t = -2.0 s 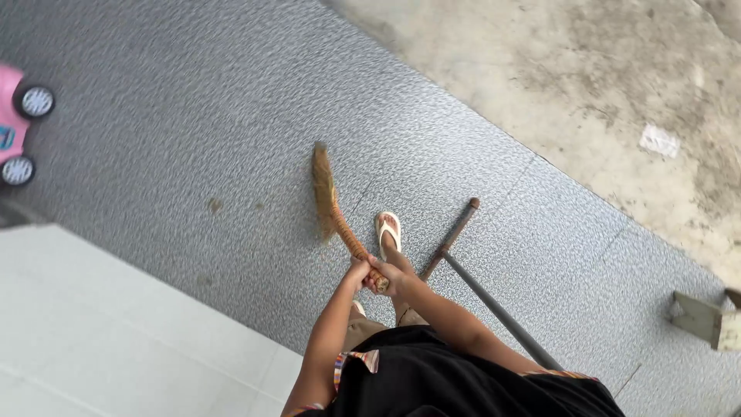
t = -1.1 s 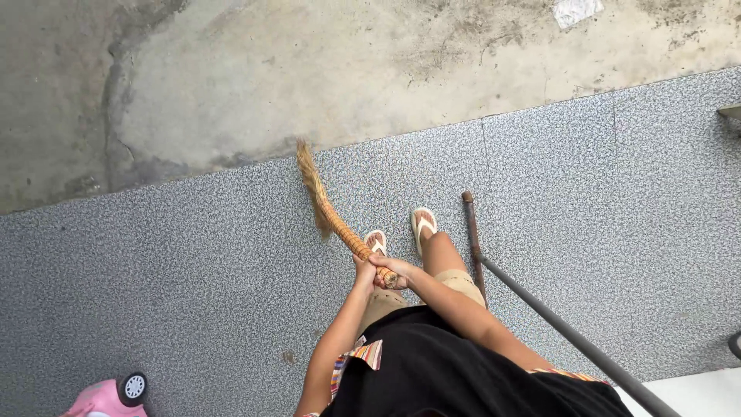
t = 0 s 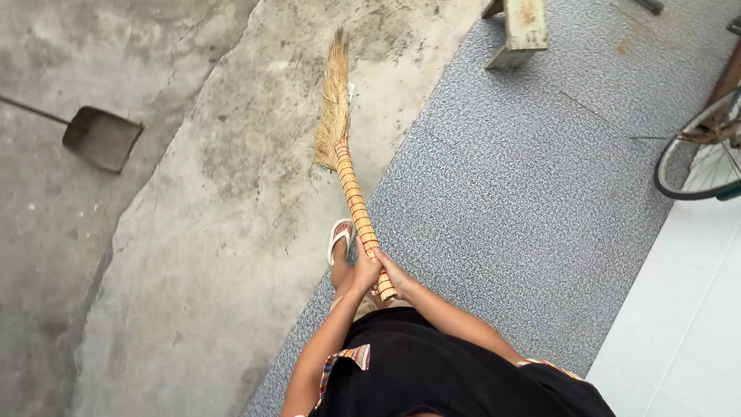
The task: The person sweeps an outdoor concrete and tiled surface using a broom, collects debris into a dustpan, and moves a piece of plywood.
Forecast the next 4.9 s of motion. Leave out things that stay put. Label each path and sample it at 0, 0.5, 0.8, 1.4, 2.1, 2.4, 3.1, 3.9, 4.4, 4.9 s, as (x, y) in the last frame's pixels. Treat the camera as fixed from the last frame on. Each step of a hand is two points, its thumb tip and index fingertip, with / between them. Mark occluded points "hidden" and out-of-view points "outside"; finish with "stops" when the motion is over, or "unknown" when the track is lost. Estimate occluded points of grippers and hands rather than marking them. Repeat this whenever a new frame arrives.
straw broom with orange wrapped handle: (345, 166) (455, 100) (486, 62) outside outside outside outside outside outside outside
left hand: (382, 252)/(354, 231) (432, 182)/(422, 157) (472, 135)/(465, 120) outside outside outside outside outside outside outside
right hand: (376, 250)/(371, 256) (428, 167)/(417, 179) (476, 109)/(463, 123) outside outside outside outside outside outside outside

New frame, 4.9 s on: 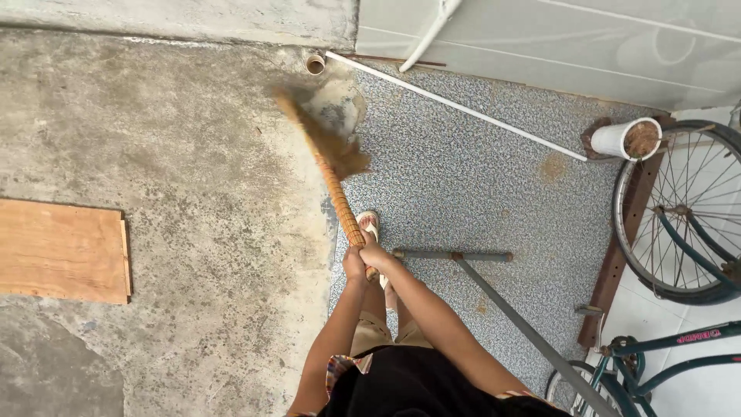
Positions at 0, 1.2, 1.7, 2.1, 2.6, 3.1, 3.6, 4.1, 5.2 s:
straw broom with orange wrapped handle: (328, 174) (248, 95) (195, 247) (223, 102) (215, 116) (223, 142) (248, 130) (227, 142) (215, 291)
left hand: (360, 243)/(366, 241) (307, 134)/(314, 131) (276, 246)/(275, 244) (267, 145)/(275, 139) (301, 147)/(296, 146) (315, 137)/(307, 149) (323, 163)/(324, 164) (324, 136)/(326, 121) (291, 258)/(295, 256)
right hand: (361, 249)/(362, 227) (309, 137)/(305, 124) (291, 248)/(277, 237) (276, 149)/(275, 136) (312, 149)/(304, 133) (337, 142)/(322, 130) (327, 162)/(317, 146) (337, 151)/(332, 140) (301, 279)/(288, 267)

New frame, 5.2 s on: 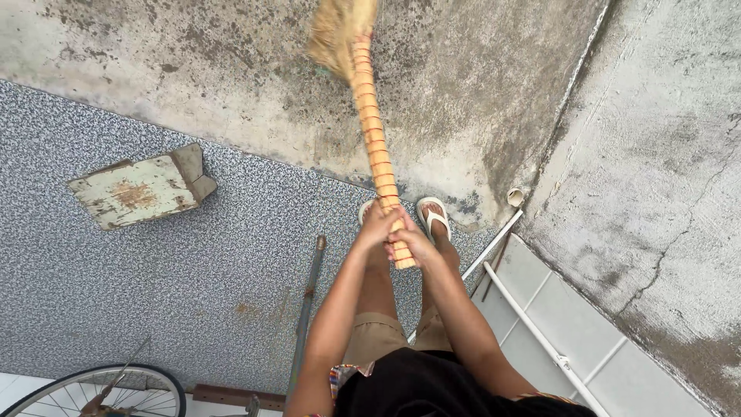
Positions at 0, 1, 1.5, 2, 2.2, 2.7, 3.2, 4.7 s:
straw broom with orange wrapped handle: (366, 93) (557, 78) outside (430, 16) outside outside (325, 136) outside
left hand: (399, 208)/(393, 203) (539, 136)/(539, 147) (517, 108)/(506, 107) (406, 71)/(414, 86) (300, 27)/(317, 37) (318, 33)/(311, 44) (402, 72)/(405, 74) outside
right hand: (391, 236)/(391, 205) (528, 148)/(539, 138) (523, 130)/(522, 103) (393, 89)/(404, 77) (292, 35)/(303, 19) (330, 67)/(317, 36) (436, 68)/(406, 72) outside

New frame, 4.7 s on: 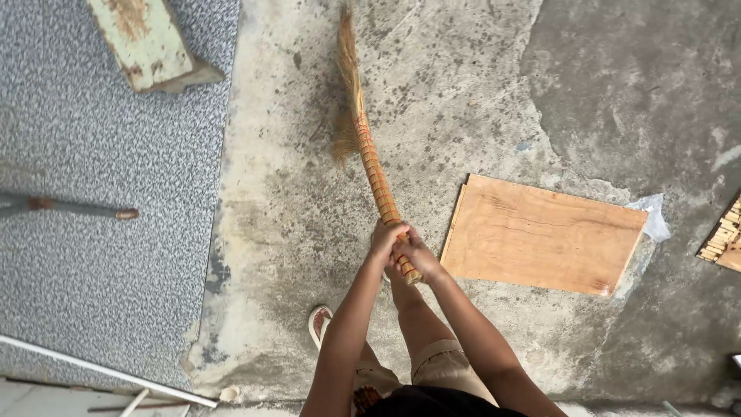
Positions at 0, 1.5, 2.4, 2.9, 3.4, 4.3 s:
straw broom with orange wrapped handle: (366, 141) (300, 72) (445, 91) (494, 70) (473, 98) (545, 118)
left hand: (405, 224)/(402, 224) (334, 137)/(326, 141) (482, 160)/(471, 165) (500, 163)/(490, 157) (499, 162)/(493, 170) (546, 191)/(537, 197)
right hand: (394, 245)/(398, 224) (323, 151)/(322, 161) (480, 178)/(470, 187) (497, 175)/(502, 151) (510, 166)/(498, 172) (539, 198)/(529, 191)

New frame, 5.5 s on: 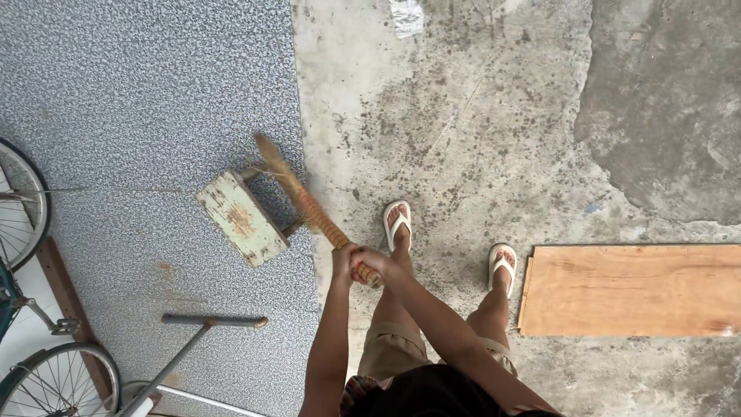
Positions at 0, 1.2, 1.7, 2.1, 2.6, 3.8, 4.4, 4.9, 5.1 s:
straw broom with orange wrapped handle: (311, 208) (440, 35) outside (221, 10) outside outside outside outside outside
left hand: (356, 244)/(358, 245) (470, 128)/(452, 120) (479, 126)/(448, 103) (312, 95)/(288, 95) outside outside outside outside outside
right hand: (354, 264)/(351, 261) (463, 132)/(461, 126) (463, 153)/(463, 131) (313, 107)/(302, 102) outside outside outside outside outside

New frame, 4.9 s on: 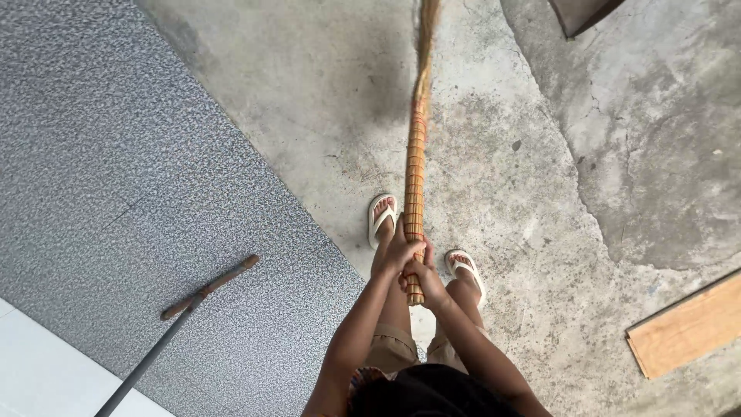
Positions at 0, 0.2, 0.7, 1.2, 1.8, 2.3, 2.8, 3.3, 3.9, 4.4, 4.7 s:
straw broom with orange wrapped handle: (417, 133) (348, 145) (449, 139) (554, 294) outside (545, 369) (520, 358) (633, 258) outside (676, 297) (691, 332)
left hand: (421, 244)/(413, 216) (398, 250)/(366, 230) (420, 238)/(412, 208) (464, 336)/(468, 302) (448, 410)/(448, 384) (471, 391)/(472, 381) (487, 352)/(476, 355) (555, 306)/(547, 289) (591, 348)/(578, 327) (629, 326)/(624, 332) (639, 370)/(626, 372)
right hand: (409, 265)/(424, 237) (397, 274)/(396, 244) (410, 258)/(424, 233) (467, 353)/(477, 340) outside (483, 399)/(483, 384) (479, 341)/(476, 337) (550, 314)/(551, 301) (601, 407)/(602, 407) (631, 336)/(623, 319) (641, 390)/(636, 374)

